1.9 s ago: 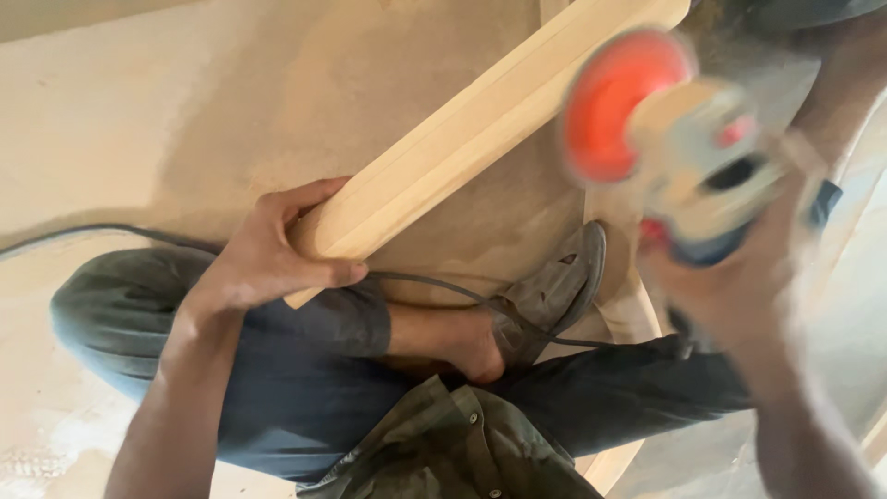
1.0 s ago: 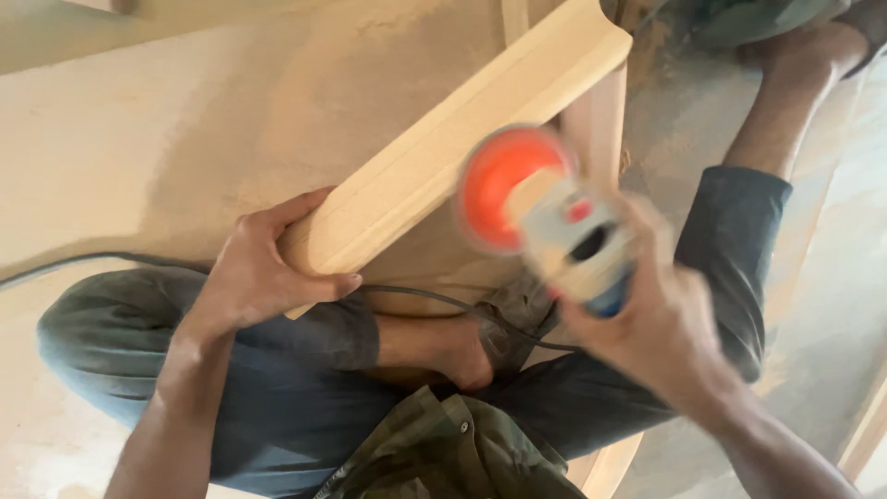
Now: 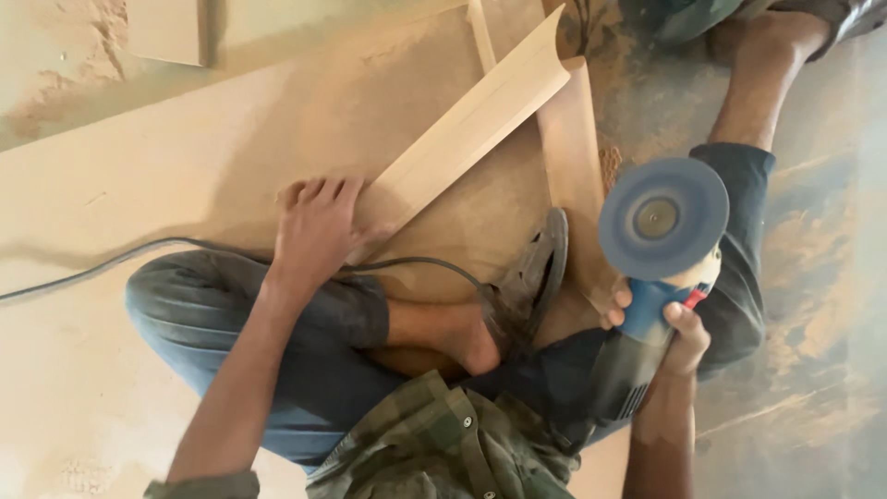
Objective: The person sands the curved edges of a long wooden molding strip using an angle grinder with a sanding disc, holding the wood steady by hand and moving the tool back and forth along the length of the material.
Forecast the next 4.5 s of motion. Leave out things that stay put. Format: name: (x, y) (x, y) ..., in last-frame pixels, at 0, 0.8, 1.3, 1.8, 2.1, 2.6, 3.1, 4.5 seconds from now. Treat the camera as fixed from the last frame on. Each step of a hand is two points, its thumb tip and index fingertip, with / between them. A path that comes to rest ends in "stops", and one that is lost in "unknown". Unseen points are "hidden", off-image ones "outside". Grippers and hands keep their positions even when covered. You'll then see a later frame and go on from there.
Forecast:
long wooden molding strip: (457, 140) (326, 89) (396, 206) (401, 200) (422, 193) (430, 134) (475, 132) (461, 128)
angle grinder with sanding disc: (654, 294) (668, 338) (645, 313) (639, 301) (636, 296) (637, 303) (621, 302) (439, 308)
left hand: (390, 226)/(361, 176) (269, 57)/(212, 37) (245, 401)/(273, 224) (251, 329)/(260, 241) (356, 278)/(336, 225) (345, 215)/(344, 168) (402, 184)/(390, 176) (401, 166)/(402, 201)
right hand: (678, 309)/(633, 274) (688, 347)/(640, 311) (703, 321)/(624, 290) (681, 299)/(618, 280) (675, 294)/(622, 273) (678, 305)/(621, 271) (662, 302)/(620, 265) (446, 340)/(446, 261)

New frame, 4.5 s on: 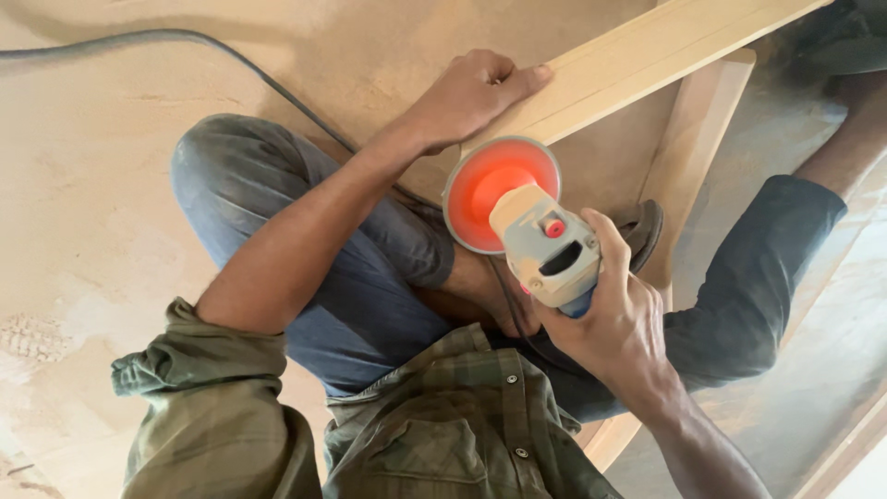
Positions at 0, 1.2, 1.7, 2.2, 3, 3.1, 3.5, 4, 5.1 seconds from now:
long wooden molding strip: (640, 58) (651, 64) (656, 54) (660, 53) (656, 75) (661, 66) (645, 49) (657, 74) (645, 46)
angle grinder with sanding disc: (552, 256) (788, 195) (606, 245) (623, 223) outside outside (588, 249) (643, 214) (639, 230)
left hand: (545, 72)/(505, 113) (551, 74)/(513, 113) (555, 70)/(522, 111) (559, 73)/(520, 111) (562, 84)/(526, 116) (558, 81)/(524, 111) (549, 76)/(516, 111) (563, 94)/(525, 120) (555, 60)/(528, 100)
right hand: (536, 290)/(596, 210) (718, 227)/(832, 163) (576, 281)/(661, 203) (588, 260)/(676, 182) (858, 172)/outside (814, 197)/outside (564, 284)/(635, 210) (614, 244)/(702, 178) (605, 268)/(691, 192)

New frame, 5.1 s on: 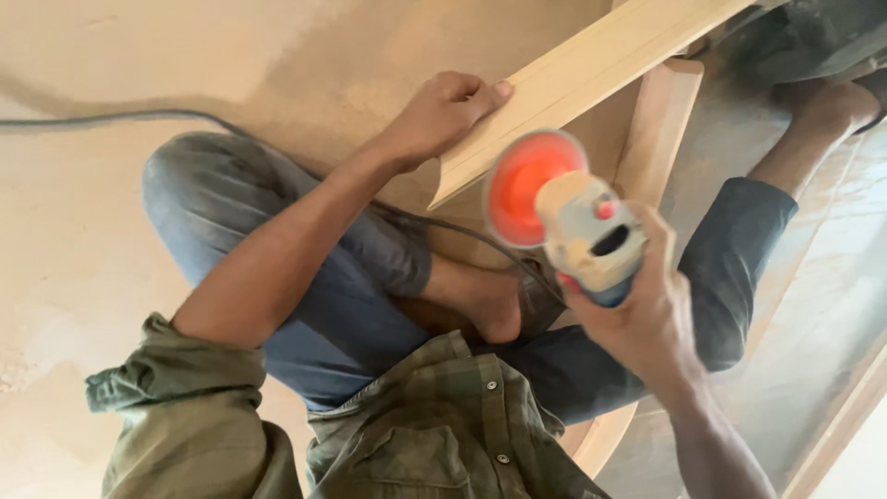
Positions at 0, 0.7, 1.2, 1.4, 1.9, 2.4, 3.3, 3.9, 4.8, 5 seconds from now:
long wooden molding strip: (588, 72) (591, 72) (593, 82) (601, 75) (584, 55) (575, 55) (595, 79) (581, 57) (573, 70) (583, 71)
angle grinder with sanding disc: (593, 238) (609, 208) (815, 97) (841, 94) (591, 235) (512, 246) (850, 91) (564, 244) (669, 153) (739, 124)
left hand: (508, 87)/(488, 123) (510, 99)/(484, 120) (514, 105)/(483, 130) (514, 103)/(487, 131) (490, 78)/(476, 125) (491, 81)/(472, 131) (513, 101)/(479, 143) (502, 83)/(471, 125) (502, 92)/(472, 126) (505, 98)/(475, 127)
right hand: (566, 276)/(635, 201) (579, 240)/(653, 171) (767, 131)/(863, 82) (787, 127)/outside (557, 276)/(633, 192) (500, 285)/(549, 203) (796, 132)/outside (540, 282)/(602, 205) (626, 191)/(713, 118) (695, 160)/(784, 102)

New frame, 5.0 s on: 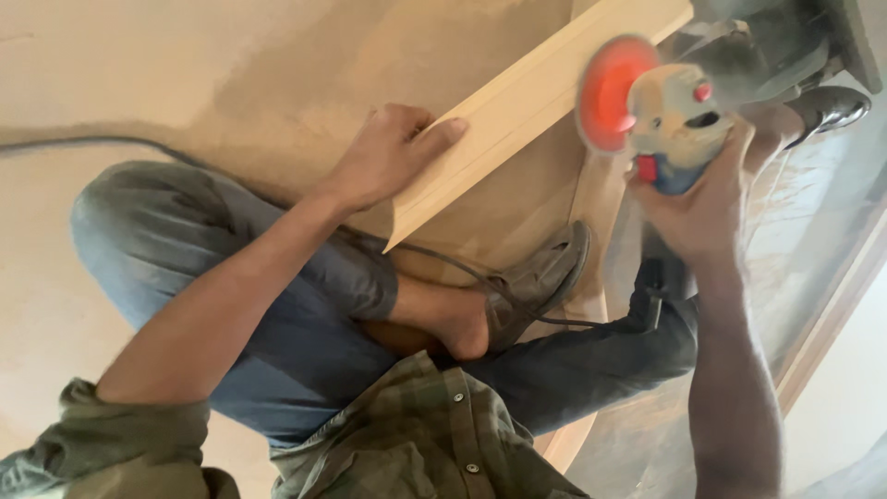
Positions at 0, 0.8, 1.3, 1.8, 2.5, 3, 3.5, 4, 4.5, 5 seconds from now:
long wooden molding strip: (532, 100) (534, 93) (531, 78) (523, 86) (547, 94) (534, 74) (523, 71) (532, 83) (532, 94) (529, 80)
angle grinder with sanding disc: (672, 146) (589, 237) (494, 264) (551, 214) (762, 91) (586, 233) (475, 258) (591, 185) (735, 100) (684, 172)
left hand: (461, 126)/(431, 152) (456, 113)/(427, 150) (454, 104)/(427, 146) (453, 113)/(425, 149) (468, 120)/(435, 151) (455, 96)/(418, 137) (451, 94)/(429, 130) (457, 109)/(429, 135) (461, 118)/(437, 144) (456, 103)/(430, 128)
right hand: (637, 179)/(708, 127) (558, 279)/(626, 205) (475, 304)/(527, 225) (524, 249)/(584, 178) (723, 126)/(793, 83) (553, 273)/(621, 200) (467, 299)/(513, 220) (559, 220)/(628, 155) (697, 140)/(767, 102) (645, 208)/(718, 152)

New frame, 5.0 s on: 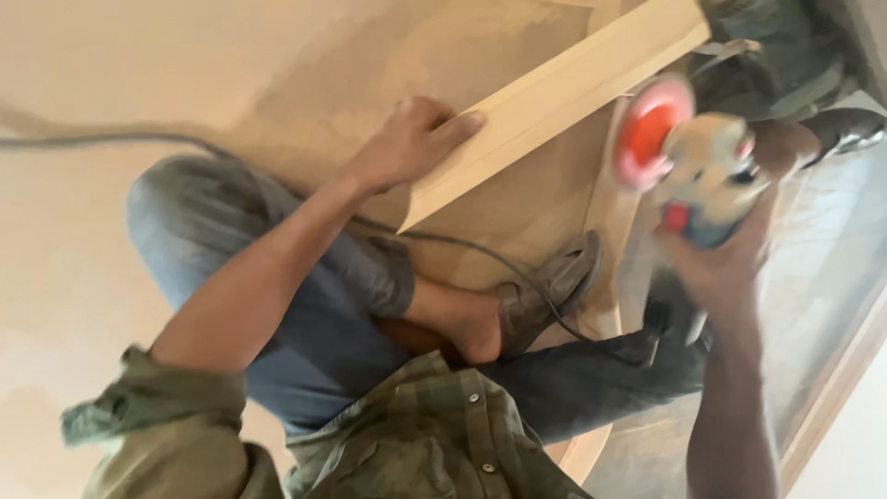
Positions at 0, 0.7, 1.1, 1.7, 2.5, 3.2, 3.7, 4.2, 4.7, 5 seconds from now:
long wooden molding strip: (552, 100) (542, 89) (545, 99) (562, 106) (541, 86) (544, 90) (547, 91) (548, 93) (554, 108) (558, 106)
angle grinder with sanding disc: (700, 194) (493, 265) (592, 206) (770, 119) (514, 264) (565, 221) (506, 271) (544, 234) (736, 137) (771, 143)
right hand: (660, 227)/(735, 176) (481, 300)/(528, 228) (560, 237)/(624, 177) (723, 144)/(800, 112) (496, 298)/(547, 228) (535, 249)/(595, 186) (491, 303)/(541, 233) (523, 268)/(584, 202) (696, 164)/(765, 128) (728, 165)/(809, 131)

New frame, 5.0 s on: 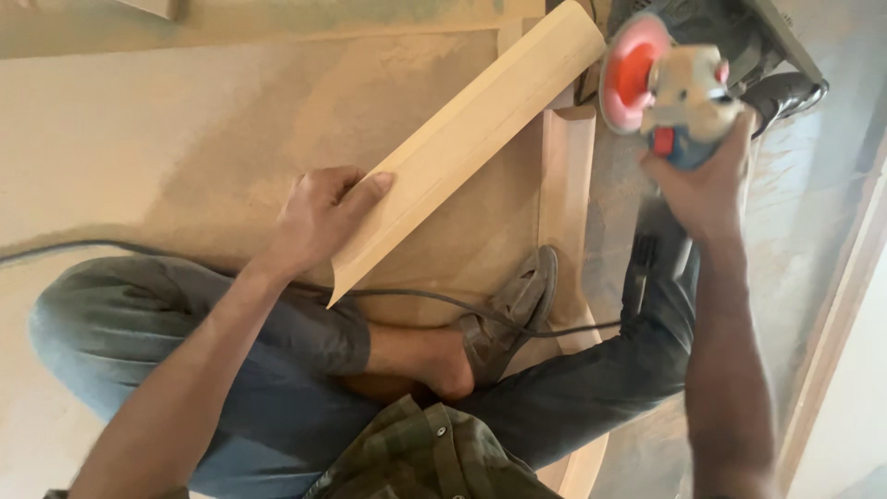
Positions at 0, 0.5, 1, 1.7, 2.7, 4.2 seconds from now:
long wooden molding strip: (464, 139) (451, 126) (453, 134) (438, 134) (448, 132) (470, 141)
angle grinder with sanding disc: (682, 128) (635, 266) (539, 281) (436, 304) (431, 315) (623, 163)
left hand: (387, 172)/(375, 190) (391, 176)/(386, 203) (378, 167)/(383, 179) (380, 163)/(376, 192) (387, 170)/(381, 195) (398, 173)/(396, 194)
right hand: (648, 154)/(713, 110) (602, 280)/(645, 234) (507, 313)/(560, 246) (424, 340)/(456, 266) (430, 346)/(456, 279) (593, 191)/(647, 141)

